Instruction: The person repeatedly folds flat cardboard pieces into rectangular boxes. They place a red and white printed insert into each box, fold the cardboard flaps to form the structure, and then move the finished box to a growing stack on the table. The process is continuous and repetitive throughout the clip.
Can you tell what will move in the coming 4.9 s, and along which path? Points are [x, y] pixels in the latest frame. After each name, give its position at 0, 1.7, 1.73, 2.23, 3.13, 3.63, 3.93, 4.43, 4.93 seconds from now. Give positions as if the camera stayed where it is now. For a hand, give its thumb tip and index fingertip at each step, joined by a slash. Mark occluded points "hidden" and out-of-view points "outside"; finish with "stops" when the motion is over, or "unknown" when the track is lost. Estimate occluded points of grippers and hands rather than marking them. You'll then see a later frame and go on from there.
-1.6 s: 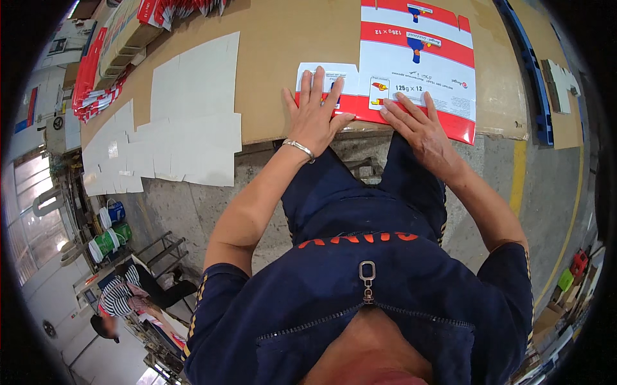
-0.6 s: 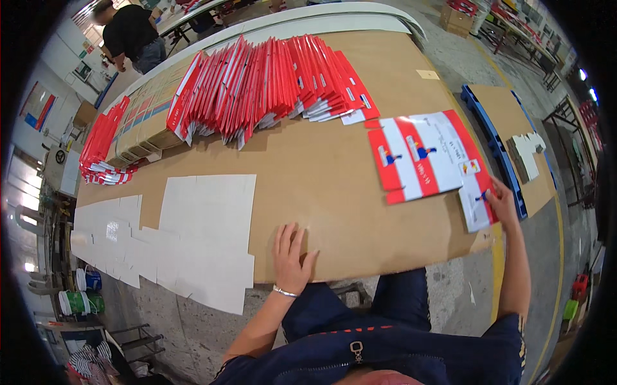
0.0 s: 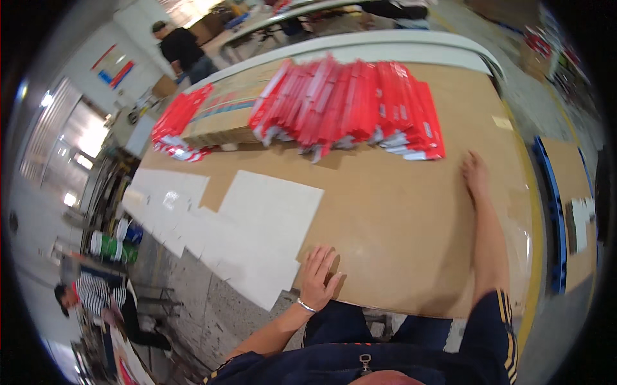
red and white printed carton: [260, 236] [414, 274] [417, 273] [439, 263] [432, 254] [456, 257] [434, 256] [438, 269] [439, 265]
left hand: [339, 276]/[332, 252] [373, 311]/[385, 300] [376, 311]/[389, 299] [416, 313]/[432, 282] [342, 304]/[360, 287] [369, 269]/[371, 258] [384, 296]/[380, 255] [323, 279]/[322, 257] [347, 259]/[340, 249]
right hand: [466, 160]/[465, 151] [459, 327]/[481, 310] [460, 324]/[484, 305] [440, 321]/[448, 310] [465, 296]/[462, 277] [473, 296]/[476, 275] [410, 305]/[416, 276] [404, 318]/[412, 287] [409, 313]/[409, 288]

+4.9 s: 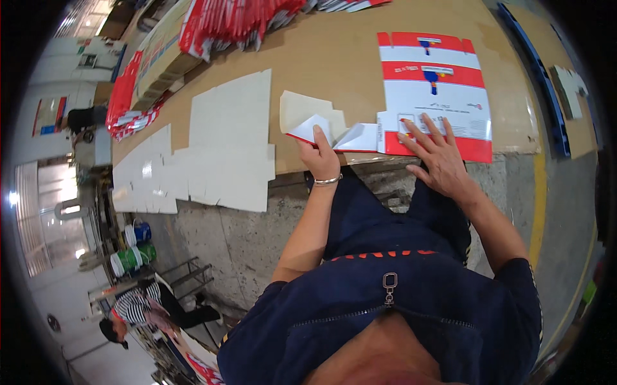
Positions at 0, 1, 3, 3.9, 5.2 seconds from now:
red and white printed carton: [424, 106] [435, 106] outside outside outside
red and white printed carton: [227, 149] [227, 149] [227, 149] [316, 118] [419, 108]
left hand: [324, 131]/[313, 124] [378, 151]/[377, 118] [284, 195]/[255, 171] [349, 181]/[351, 172] [405, 144]/[407, 121]
right hand: [415, 167]/[401, 136] [428, 161]/[406, 141] outside [367, 174]/[351, 150] [485, 159]/[507, 154]

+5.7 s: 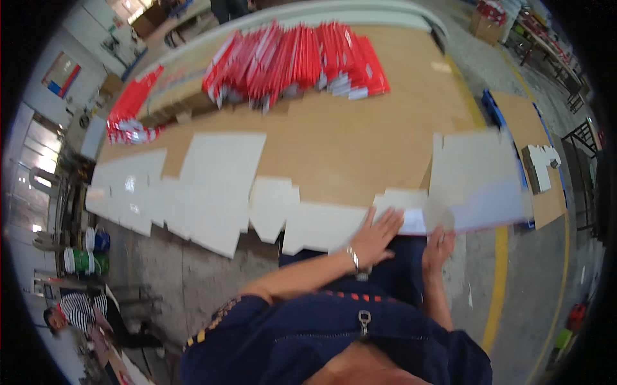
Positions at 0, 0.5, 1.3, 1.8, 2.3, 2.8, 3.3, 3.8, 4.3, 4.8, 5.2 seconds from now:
red and white printed carton: [443, 197] [377, 185] [378, 186] [381, 188] [387, 184] [390, 184] [391, 187] [414, 185] [405, 74] [372, 63] [372, 63]
red and white printed carton: [214, 193] [214, 193] [214, 193] [214, 193] [214, 193] [214, 193] [214, 193] [214, 193] [214, 193] [214, 177] [316, 187]
left hand: [392, 257]/[401, 217] [301, 240]/[315, 225] [297, 238]/[303, 202] [285, 195]/[263, 185] [331, 219]/[337, 192] [343, 220]/[346, 192] [347, 217]/[341, 180] [391, 249]/[384, 207] [243, 250]/[219, 218] [217, 228]/[219, 219] [297, 250]/[293, 223]
right hand: [439, 227]/[436, 225] [432, 214]/[423, 195] [364, 240]/[360, 208] [363, 241]/[361, 209] [386, 221]/[364, 201] [384, 231]/[364, 210] [383, 236]/[370, 216] [407, 260]/[408, 252] [422, 85]/[423, 81] [388, 147]/[389, 135] [375, 224]/[367, 223]

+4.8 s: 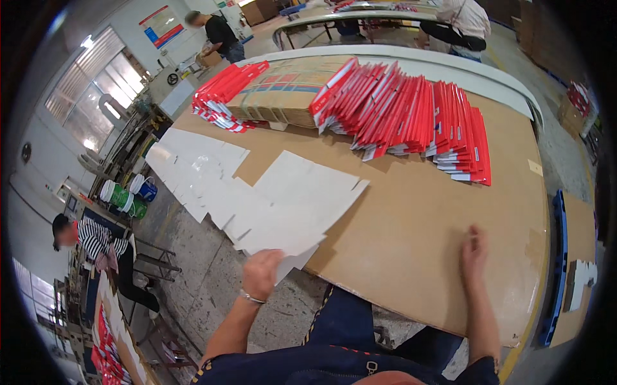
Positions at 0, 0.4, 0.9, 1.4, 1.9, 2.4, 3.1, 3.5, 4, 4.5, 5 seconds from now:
red and white printed carton: [294, 210] [394, 259] [431, 301] [442, 290] [477, 318] [446, 275] [446, 275] [446, 278] [449, 275] [448, 277] [447, 280]
left hand: [279, 262]/[284, 253] [349, 313]/[358, 290] [378, 297]/[382, 278] [418, 305]/[428, 287] [421, 348]/[449, 313] [348, 301]/[368, 294] [355, 318]/[370, 278] [346, 260]/[314, 234] [375, 283]/[397, 264] [392, 295]/[406, 272] [392, 296]/[401, 265]
right hand: [467, 240]/[471, 228] [429, 314]/[423, 312] [461, 352]/[468, 342] [472, 335]/[501, 332] [470, 339]/[471, 335] [480, 313]/[476, 295] [413, 324]/[419, 297] [411, 325]/[420, 298] [440, 316]/[425, 292] [429, 320]/[419, 297] [421, 324]/[419, 303]

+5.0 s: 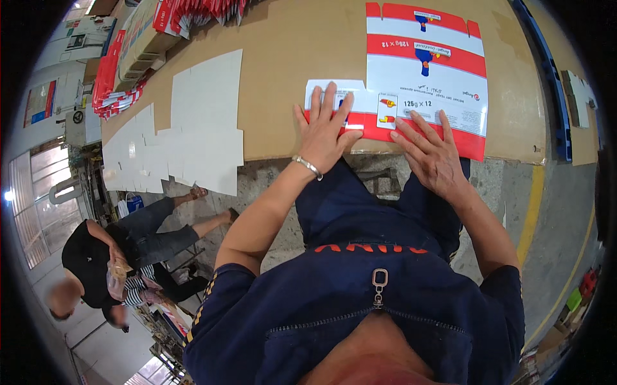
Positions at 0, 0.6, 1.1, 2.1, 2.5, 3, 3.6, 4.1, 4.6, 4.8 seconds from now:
red and white printed carton: [416, 91] [456, 79] outside stops
red and white printed carton: [202, 130] [202, 130] [202, 130] [390, 109] [420, 110] [434, 108] [391, 70] [399, 70] [404, 76] [404, 82]
left hand: [359, 135]/[348, 96] [387, 156]/[373, 107] [251, 177]/[222, 147] [299, 162]/[299, 136] [365, 142]/[370, 129] [418, 152]/[426, 118] [405, 191]/[412, 140] [305, 149]/[311, 139] [351, 136]/[335, 92] [323, 171]/[310, 116]
right hand: [413, 157]/[395, 131] [483, 166]/[486, 154] outside [463, 159]/[460, 152] [478, 170]/[503, 146] [447, 162]/[453, 155] [447, 143]/[445, 117] [461, 134]/[457, 107] [401, 151]/[399, 111] [387, 158]/[383, 117]

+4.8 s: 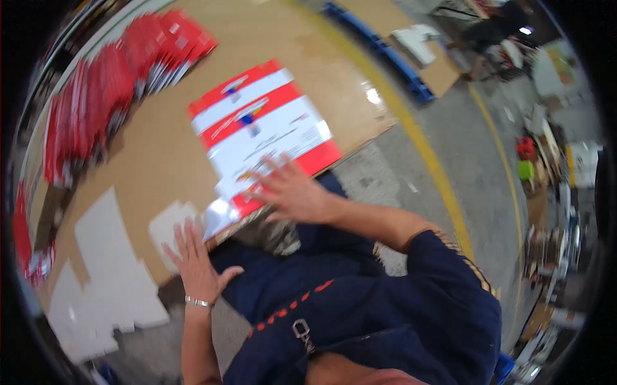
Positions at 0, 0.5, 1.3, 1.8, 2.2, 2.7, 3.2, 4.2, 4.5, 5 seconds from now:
red and white printed carton: [255, 149] [258, 152] [263, 147] [263, 149] [265, 149] [296, 67] [198, 34] [160, 66] hidden hidden
red and white printed carton: [111, 265] [111, 265] [111, 265] [111, 265] [111, 265] [111, 265] [111, 265] [244, 183] [254, 177] [276, 164]
left hand: [230, 263]/[193, 224] [175, 236]/[157, 234] [239, 213]/[222, 184] [239, 212]/[218, 184] [231, 171]/[193, 149] [172, 266]/[139, 253] [171, 322]/[146, 311] [213, 246]/[210, 235] [242, 229]/[236, 213] [285, 207]/[270, 170]
right hand: [271, 221]/[247, 191] [274, 215]/[250, 189] [284, 197]/[251, 193] [293, 201]/[258, 197] [300, 222]/[284, 210] [367, 76]/[363, 60] [217, 50]/[215, 49] [345, 163]/[339, 160] [332, 173]/[336, 144] [302, 205]/[301, 195]

